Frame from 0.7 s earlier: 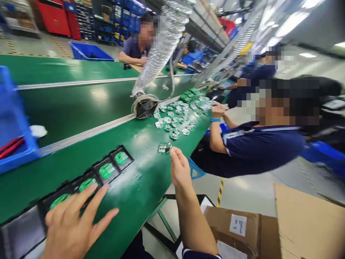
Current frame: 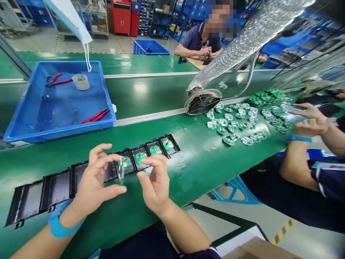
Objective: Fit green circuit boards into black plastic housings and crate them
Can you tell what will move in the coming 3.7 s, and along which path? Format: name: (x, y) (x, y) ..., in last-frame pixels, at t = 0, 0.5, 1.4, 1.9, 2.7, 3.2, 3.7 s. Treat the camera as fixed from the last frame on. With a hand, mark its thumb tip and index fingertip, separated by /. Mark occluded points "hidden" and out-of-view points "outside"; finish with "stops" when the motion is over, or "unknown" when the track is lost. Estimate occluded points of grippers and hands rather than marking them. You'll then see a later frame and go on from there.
green circuit board: (121, 170) (121, 171) (104, 170) stops
left hand: (126, 182)/(122, 160) (99, 198)/(104, 160) (96, 187)/(101, 182) (97, 187)/(101, 182) (102, 190)/(107, 176) (98, 186)/(106, 174) (101, 187)/(107, 173)
right hand: (141, 171)/(140, 162) (127, 165)/(126, 161) (108, 165)/(108, 163) (108, 165)/(107, 163) (110, 180)/(111, 169) (107, 183)/(111, 169) (108, 183)/(111, 169)

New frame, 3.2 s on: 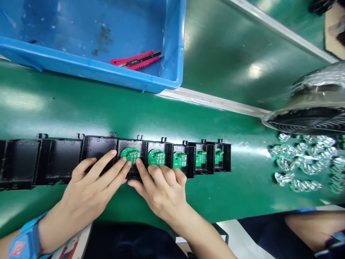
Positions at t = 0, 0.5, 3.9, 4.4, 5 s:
right hand: (130, 182)/(137, 161) (131, 181)/(137, 159) (285, 178)/(278, 179) (284, 178)/(276, 178) (296, 194)/(287, 183)

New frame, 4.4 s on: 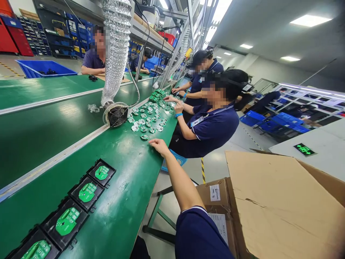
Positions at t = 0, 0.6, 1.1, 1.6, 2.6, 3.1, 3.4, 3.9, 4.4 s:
green circuit board: (144, 137) (144, 137) (142, 138) (143, 138) outside outside hidden outside outside
right hand: (148, 141)/(149, 143) (153, 144)/(150, 143) (157, 142)/(152, 141) (157, 142)/(153, 141) outside unknown

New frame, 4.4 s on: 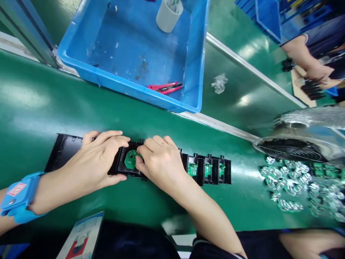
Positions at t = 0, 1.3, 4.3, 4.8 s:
green circuit board: hidden hidden (298, 201) (277, 212)
left hand: (120, 171)/(126, 147) (120, 177)/(131, 162) unknown
right hand: (143, 152)/(142, 156) (133, 182)/(144, 164) (292, 196)/(286, 196) (299, 226)/(273, 220)

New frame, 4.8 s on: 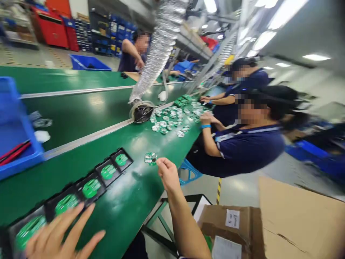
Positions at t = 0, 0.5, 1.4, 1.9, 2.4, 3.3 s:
green circuit board: (151, 159) outside outside outside outside outside
right hand: (157, 157)/(158, 163) (42, 255)/(45, 258) outside outside outside outside

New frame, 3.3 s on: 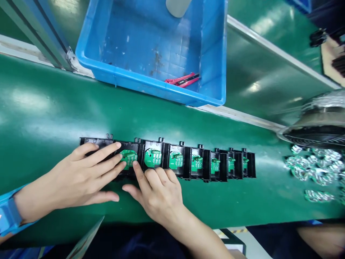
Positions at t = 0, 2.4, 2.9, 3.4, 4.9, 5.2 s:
green circuit board: hidden (305, 174) (309, 177) (286, 187) (117, 182) (95, 162)
right hand: (125, 187)/(135, 162) (323, 173)/(309, 172) (342, 174)/(329, 173) (296, 198)/(282, 200) (131, 185)/(128, 177) (100, 158)/(100, 155)

